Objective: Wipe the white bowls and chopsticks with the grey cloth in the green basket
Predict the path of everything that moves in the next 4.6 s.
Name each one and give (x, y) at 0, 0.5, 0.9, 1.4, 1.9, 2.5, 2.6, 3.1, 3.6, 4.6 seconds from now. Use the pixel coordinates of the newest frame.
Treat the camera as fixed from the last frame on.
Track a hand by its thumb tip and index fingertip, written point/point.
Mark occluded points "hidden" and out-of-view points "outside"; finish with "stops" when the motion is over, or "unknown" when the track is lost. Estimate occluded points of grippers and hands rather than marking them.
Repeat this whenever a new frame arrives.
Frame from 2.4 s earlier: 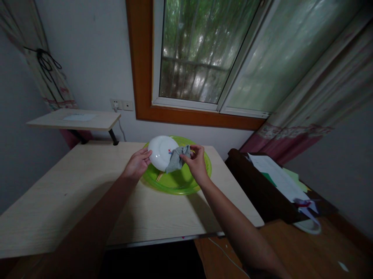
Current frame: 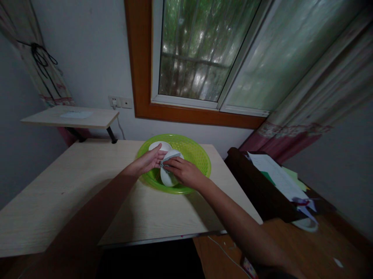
white ceramic plate: (170, 169) (173, 170) (172, 167) (172, 170) (173, 169) (173, 157) (172, 157) (176, 150) (168, 148) (165, 156)
grey cloth: (171, 160) (173, 157) (172, 172) (174, 158) (177, 159) (191, 165) (189, 163) (167, 143) (183, 159) (175, 144)
left hand: (162, 144)/(171, 154) (161, 144)/(172, 155) (163, 146)/(170, 155) (166, 152)/(169, 156) (175, 165)/(171, 157) (167, 163)/(163, 152) (166, 164)/(163, 152) (164, 162)/(161, 149) (159, 154)/(153, 144) (166, 158)/(163, 146)
right hand: (172, 173)/(161, 169) (175, 165)/(165, 161) (178, 183)/(169, 187) (175, 159)/(169, 155) (178, 160)/(171, 155) (189, 149)/(184, 146) (188, 149)/(184, 144) (164, 161)/(154, 150) (180, 145)/(179, 140) (170, 153)/(168, 141)

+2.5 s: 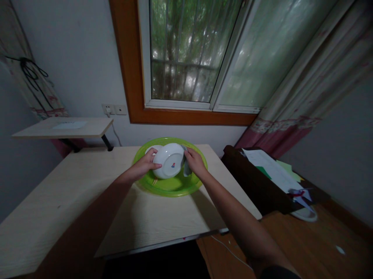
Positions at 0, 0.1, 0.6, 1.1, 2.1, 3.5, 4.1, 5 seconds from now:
white ceramic plate: (169, 160) (168, 160) (171, 153) (163, 151) (161, 159) (163, 159) stops
grey cloth: (187, 166) (186, 164) (161, 147) (179, 161) (170, 147) (174, 155) (165, 150) (174, 158)
left hand: (163, 167)/(159, 156) (162, 167)/(158, 156) (160, 166)/(157, 153) (155, 158)/(148, 149) (163, 162)/(159, 150) (160, 158)/(156, 150) (162, 163)/(158, 151) (160, 158)/(155, 150)
right hand: (184, 151)/(180, 148) (183, 151)/(179, 146) (160, 165)/(149, 154) (175, 148)/(174, 142) (165, 157)/(162, 144) (175, 150)/(174, 144) (163, 162)/(156, 150) (175, 151)/(175, 146)

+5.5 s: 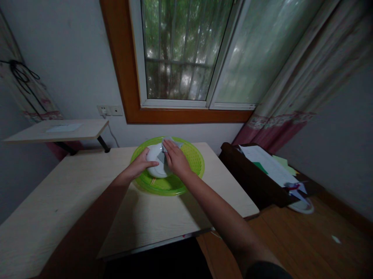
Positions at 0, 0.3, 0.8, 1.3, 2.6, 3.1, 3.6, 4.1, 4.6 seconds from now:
white ceramic plate: (160, 160) (157, 157) (150, 145) (150, 144) (181, 147) (183, 152) (184, 151) (187, 148) (188, 148)
grey cloth: (168, 147) (166, 151) (168, 158) (173, 176) stops
stack of white bowls: hidden hidden (153, 164) (153, 164) hidden (156, 157) (159, 157) (163, 161) (163, 161)
left hand: (159, 163)/(156, 152) (157, 160)/(152, 150) (145, 148)/(137, 146) (148, 152)/(138, 146) unknown
right hand: (166, 154)/(161, 143) (165, 153)/(161, 141) (171, 154)/(171, 158) (176, 158)/(182, 165) (189, 152)/(193, 143) (191, 154)/(195, 142) (194, 153)/(197, 142) (196, 152)/(200, 140) (198, 153)/(202, 140)

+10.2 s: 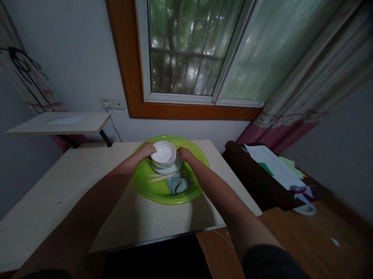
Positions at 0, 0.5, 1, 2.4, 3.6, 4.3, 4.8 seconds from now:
grey cloth: (177, 184) (177, 184) (177, 184) (177, 184) (186, 172) (183, 155) (177, 151)
pair of wooden chopsticks: (163, 177) (163, 177) (163, 177) (163, 177) (162, 177) (144, 161) (156, 163)
right hand: (179, 155)/(178, 152) (177, 146)/(175, 151) (177, 151)/(173, 149) (183, 164)/(189, 168) (187, 164)/(192, 167) (187, 142)/(187, 147) (181, 139)/(179, 142)

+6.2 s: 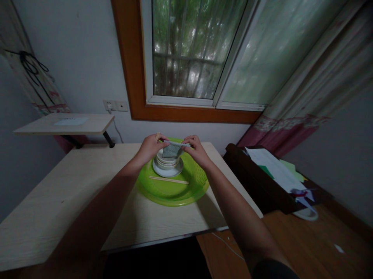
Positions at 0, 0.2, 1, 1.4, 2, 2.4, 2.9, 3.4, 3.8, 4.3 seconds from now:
grey cloth: (174, 149) (177, 151) (168, 162) (168, 163) (174, 145) (180, 147) (188, 142) (169, 155) (175, 153) (169, 157)
pair of wooden chopsticks: (157, 140) (155, 151) (162, 150) (163, 150) (185, 139) (175, 137) (169, 148) (165, 149) (168, 151) (177, 156)
left hand: (168, 143)/(168, 142) (169, 140)/(168, 138) (154, 128)/(164, 137) (158, 129)/(165, 135) (169, 151)/(169, 153) (160, 144)/(162, 147) (154, 146)/(155, 150) (163, 151)/(164, 153) (156, 149)/(154, 154) (164, 155)/(163, 159)
right hand: (182, 148)/(181, 146) (184, 143)/(184, 144) (172, 149)/(169, 156) (167, 160)/(167, 159) (179, 143)/(181, 144) (184, 141)/(189, 142) (187, 139)/(189, 138) (166, 154)/(163, 151) (173, 154)/(171, 152) (166, 158)/(164, 157)

